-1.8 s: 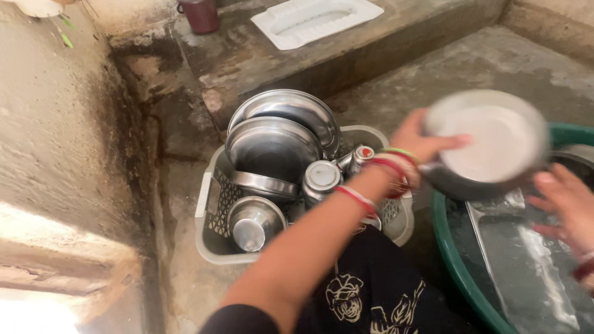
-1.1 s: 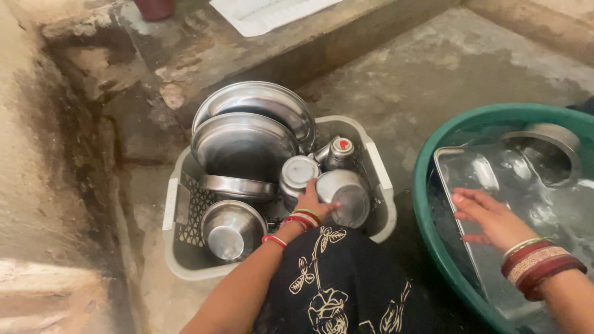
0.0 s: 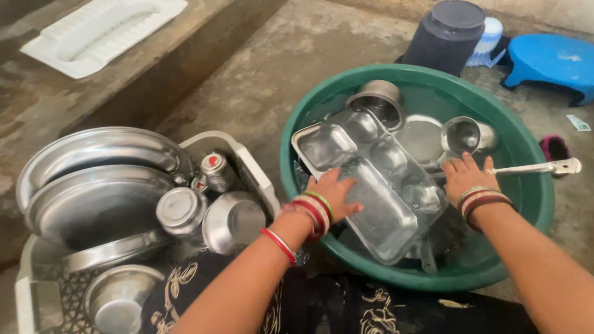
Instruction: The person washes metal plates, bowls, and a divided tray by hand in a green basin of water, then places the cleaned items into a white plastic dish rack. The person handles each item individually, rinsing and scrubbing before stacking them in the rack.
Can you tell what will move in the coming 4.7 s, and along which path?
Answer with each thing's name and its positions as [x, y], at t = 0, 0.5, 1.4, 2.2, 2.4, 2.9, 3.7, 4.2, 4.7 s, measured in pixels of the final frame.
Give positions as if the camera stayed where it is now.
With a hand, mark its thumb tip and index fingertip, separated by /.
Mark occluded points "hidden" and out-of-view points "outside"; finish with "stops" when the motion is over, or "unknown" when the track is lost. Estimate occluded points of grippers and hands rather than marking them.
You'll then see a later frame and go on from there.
small round steel pot: [463, 137] [471, 140] [412, 175] [410, 195] [398, 187] [385, 174] [389, 191] [414, 178] [426, 180]
left hand: [359, 211]/[351, 182] [365, 235]/[362, 201] [366, 234]/[363, 206] [388, 178]/[383, 174] [379, 155]/[397, 164] [361, 152]/[359, 163] [383, 175]/[379, 165] [391, 210]/[384, 195] [395, 211]/[385, 197]
right hand: [448, 182]/[446, 162] [463, 162]/[466, 157] [411, 198]/[417, 185] [430, 184]/[421, 181] [426, 165]/[408, 167] [447, 177]/[431, 177] [385, 196]/[391, 176] [424, 177]/[425, 178] [422, 196]/[424, 192]

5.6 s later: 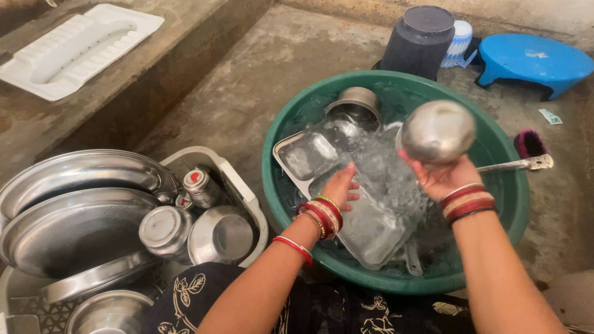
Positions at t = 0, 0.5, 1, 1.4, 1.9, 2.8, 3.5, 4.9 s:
small round steel pot: [436, 134] [416, 193] [405, 194] [418, 145] [403, 166] [402, 194] [380, 175] [399, 185]
left hand: [352, 165]/[355, 172] [370, 184]/[367, 187] [376, 186]/[372, 188] [350, 164]/[363, 177] [355, 171]/[363, 185] [373, 186]/[368, 185] [343, 155]/[357, 167] [371, 195]/[355, 179]
right hand: [452, 138]/[421, 134] [409, 198]/[419, 199] [411, 175]/[412, 172] [455, 131]/[420, 128] [435, 160]/[413, 168] [398, 184]/[404, 180] [405, 158]/[390, 164] [427, 173]/[407, 176]

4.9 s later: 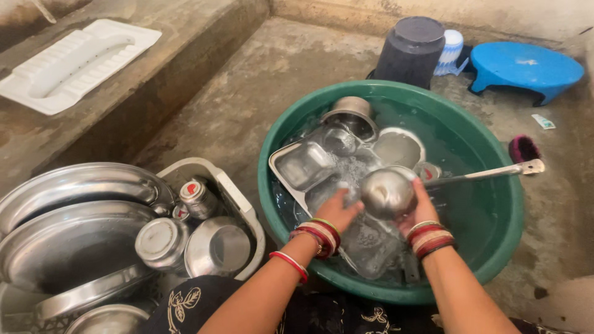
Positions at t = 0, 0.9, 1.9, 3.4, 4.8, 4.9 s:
small round steel pot: [389, 192] [392, 201] [260, 152] [180, 189] [199, 194] [199, 194]
left hand: [361, 202]/[346, 186] [374, 240]/[361, 201] [281, 171]/[260, 126] [198, 188]/[163, 184] [327, 241]/[322, 201] [331, 252]/[328, 210]
right hand: [416, 180]/[397, 182] [405, 191]/[404, 187] [330, 159]/[328, 166] [332, 172]/[325, 179] [362, 232]/[377, 206] [360, 230]/[372, 206]

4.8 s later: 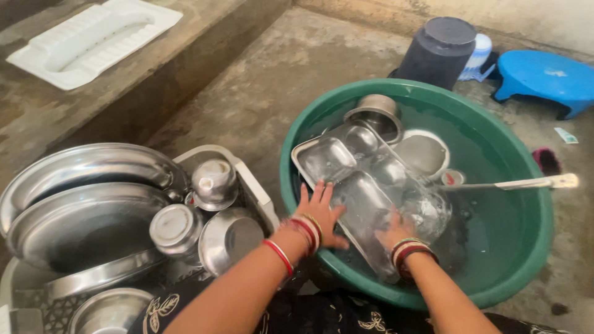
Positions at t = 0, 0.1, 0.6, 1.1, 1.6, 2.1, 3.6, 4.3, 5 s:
steel tumbler with red mark: hidden hidden [446, 170] [446, 172] [434, 165] [414, 191] [417, 184] [406, 179] [430, 179]
left hand: [343, 240]/[339, 199] [347, 251]/[345, 208] [341, 240]/[342, 219] [340, 239]/[340, 223] [342, 238]/[340, 218] stops
right hand: [376, 233]/[392, 207] [374, 230]/[388, 207] [440, 176]/[447, 167] [439, 175]/[453, 163] [447, 171]/[458, 157] [409, 214]/[420, 188] [405, 201]/[417, 181] [423, 172]/[423, 165] [445, 151]/[419, 165]

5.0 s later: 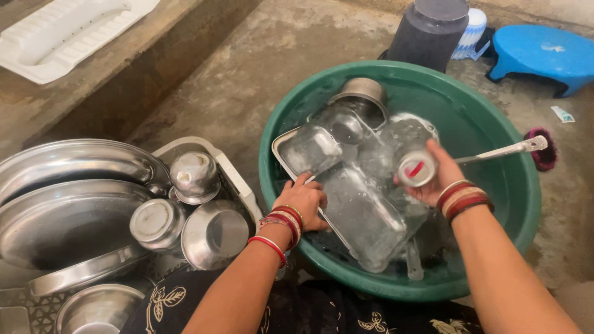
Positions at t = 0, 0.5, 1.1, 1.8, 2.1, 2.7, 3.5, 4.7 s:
steel tumbler with red mark: [417, 169] [411, 182] [386, 162] [410, 176] [414, 193] [411, 168] [356, 177] [390, 204]
divided steel tray: [350, 187] [347, 187] [351, 188] [351, 187] [348, 188] [354, 189] [363, 188] [359, 180]
left hand: [324, 230]/[321, 209] [324, 229]/[321, 209] [325, 229]/[323, 207] [327, 231]/[326, 207] [328, 231]/[326, 206] [330, 234]/[330, 207] [348, 173]/[339, 164] [378, 245]/[377, 226]
right hand: [432, 140]/[406, 155] [393, 206]/[404, 173] [409, 146]/[401, 134] [432, 153]/[415, 166] [413, 184]/[454, 171] [394, 186]/[415, 154] [425, 170]/[407, 172] [380, 193]/[399, 194]

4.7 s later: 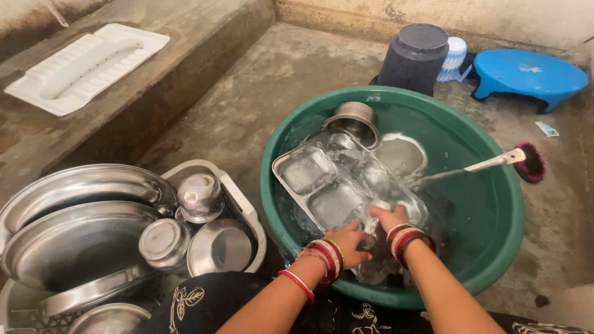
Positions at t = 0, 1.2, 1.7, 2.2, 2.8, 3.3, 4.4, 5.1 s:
small round steel pot: [200, 197] [200, 197] [200, 197] [200, 197] [200, 197] [200, 197] [193, 182] [236, 155]
steel tumbler with red mark: [379, 219] [438, 115] [372, 220] [364, 211] [369, 187] [299, 171] [144, 176] [191, 187]
left hand: [368, 258]/[367, 241] [344, 197]/[343, 200] [354, 258]/[341, 222] [349, 260]/[337, 234] [364, 218]/[353, 171] [306, 191]/[293, 151] [160, 185]/[139, 162] [198, 197]/[188, 169]
right hand: [368, 209]/[388, 209] [462, 106]/[418, 108] [372, 204]/[392, 210] [363, 233]/[356, 203] [389, 166]/[375, 167] [329, 163]/[328, 164] [194, 197]/[200, 152] [228, 166]/[252, 131]

